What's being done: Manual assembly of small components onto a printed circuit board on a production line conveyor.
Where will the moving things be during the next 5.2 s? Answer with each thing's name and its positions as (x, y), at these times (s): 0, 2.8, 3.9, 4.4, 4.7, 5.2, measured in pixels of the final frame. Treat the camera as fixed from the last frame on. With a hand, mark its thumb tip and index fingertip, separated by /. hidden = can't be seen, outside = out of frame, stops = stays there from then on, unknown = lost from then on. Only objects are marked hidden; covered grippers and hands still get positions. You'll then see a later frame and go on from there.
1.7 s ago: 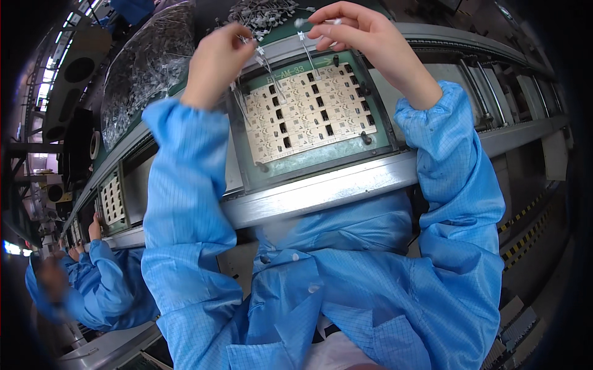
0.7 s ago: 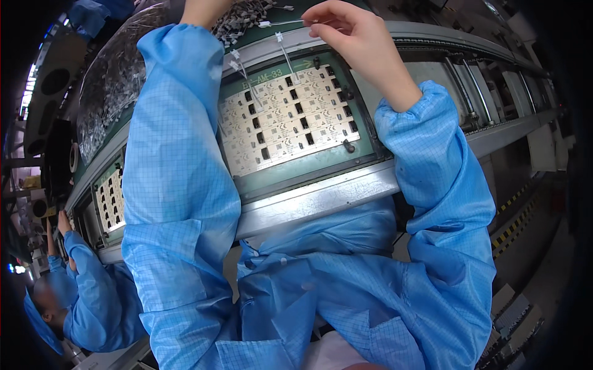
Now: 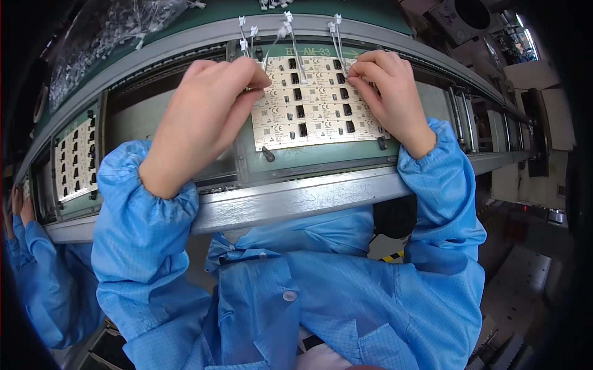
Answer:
short wire with white connectors: (336, 48) (344, 63) stops
short wire with white connectors: (271, 51) (261, 80) (285, 91) (286, 92) (289, 94) (280, 84)
left hand: (254, 97)/(262, 88) (246, 127)/(248, 121) (248, 118)/(246, 114) (256, 121)/(248, 119) (259, 125)/(253, 125) (255, 137)/(254, 131)

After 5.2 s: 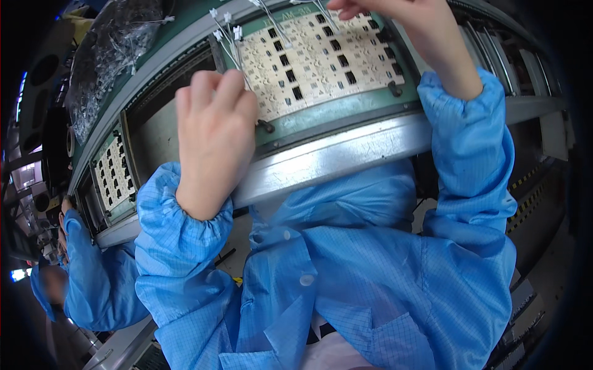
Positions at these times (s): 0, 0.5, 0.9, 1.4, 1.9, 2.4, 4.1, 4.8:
short wire with white connectors: hidden (262, 12) (264, 12) (278, 31) (284, 24) (275, 29) (286, 26) (286, 26)
short wire with white connectors: hidden hidden hidden hidden hidden (233, 60) (254, 82) (252, 82)
left hand: (245, 111)/(242, 105) outside outside unknown
right hand: outside (306, 45)/(297, 37) (309, 39)/(302, 29) (307, 55)/(301, 49) (320, 53)/(312, 47) (335, 56)/(310, 54) unknown

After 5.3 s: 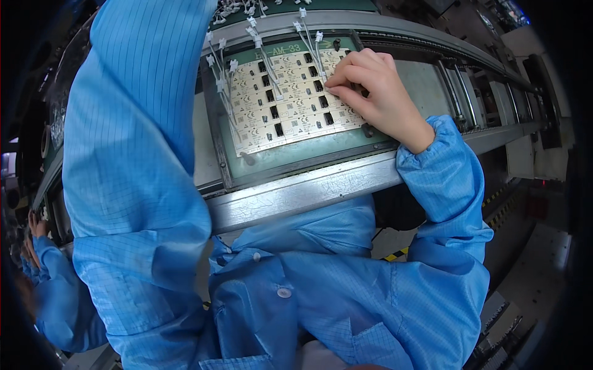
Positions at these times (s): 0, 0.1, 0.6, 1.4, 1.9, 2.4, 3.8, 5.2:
short wire with white connectors: hidden hidden (254, 48) (283, 57) (273, 72) (276, 76) (286, 77) (282, 84)
right hand: (336, 90)/(334, 85) (337, 88)/(335, 84) (351, 98)/(338, 88) outside outside outside outside (342, 101)/(343, 98)

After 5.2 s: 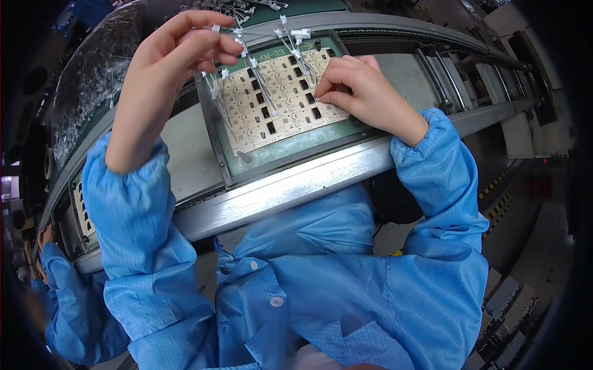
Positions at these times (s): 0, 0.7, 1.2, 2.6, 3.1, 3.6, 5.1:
short wire with white connectors: (225, 30) (229, 50) (253, 105) (261, 109) hidden hidden hidden
left hand: (210, 29)/(229, 26) (221, 72)/(218, 66) (257, 120)/(261, 111) (278, 155)/(281, 130) (277, 117)/(278, 97) (275, 122)/(279, 101) (291, 43)/(279, 28)
right hand: (324, 98)/(325, 95) (345, 101)/(328, 100) (265, 4)/outside unknown

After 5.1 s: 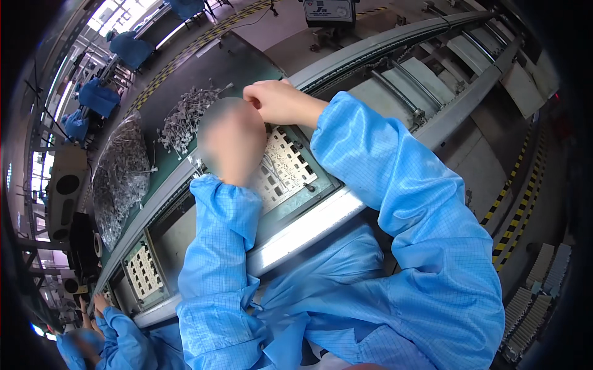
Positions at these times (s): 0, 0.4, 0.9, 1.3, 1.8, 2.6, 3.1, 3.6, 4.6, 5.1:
left hand: (258, 126)/(245, 115) (243, 124)/(228, 133) (261, 119)/(258, 116) (266, 117)/(270, 113) (227, 109)/(223, 113) (221, 134)/(213, 134) (226, 133)/(221, 125) (239, 140)/(244, 135) (244, 143)/(248, 132) (246, 136)/(246, 129)
right hand: (248, 115)/(253, 107) (268, 109)/(279, 109) (280, 106)/(280, 107) (283, 107)/(280, 107) (284, 107)/(276, 114) (288, 101)/(276, 112) (287, 101)/(275, 111) (277, 108)/(273, 113) (281, 107)/(274, 115) (276, 102)/(271, 110)

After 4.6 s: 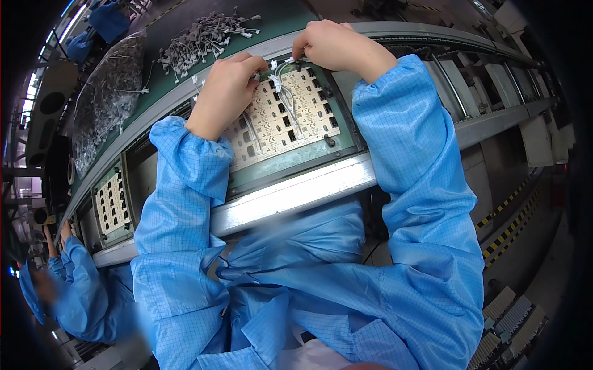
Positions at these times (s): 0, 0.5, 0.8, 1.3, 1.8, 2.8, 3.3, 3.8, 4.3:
left hand: (257, 79)/(266, 67) (262, 72)/(263, 64) (215, 49)/(217, 42) (250, 67)/(254, 63) (252, 66)/(257, 63) (217, 76)/(201, 76) (225, 79)/(229, 69) (223, 83)/(235, 77) (223, 81)/(237, 71)
right hand: (309, 54)/(298, 60) (305, 47)/(296, 54) (297, 35)/(293, 40) (275, 65)/(270, 66) (275, 62)/(271, 59) (271, 73)/(274, 71) (272, 74)/(275, 72) (271, 72)/(274, 70) (267, 60)/(271, 58)

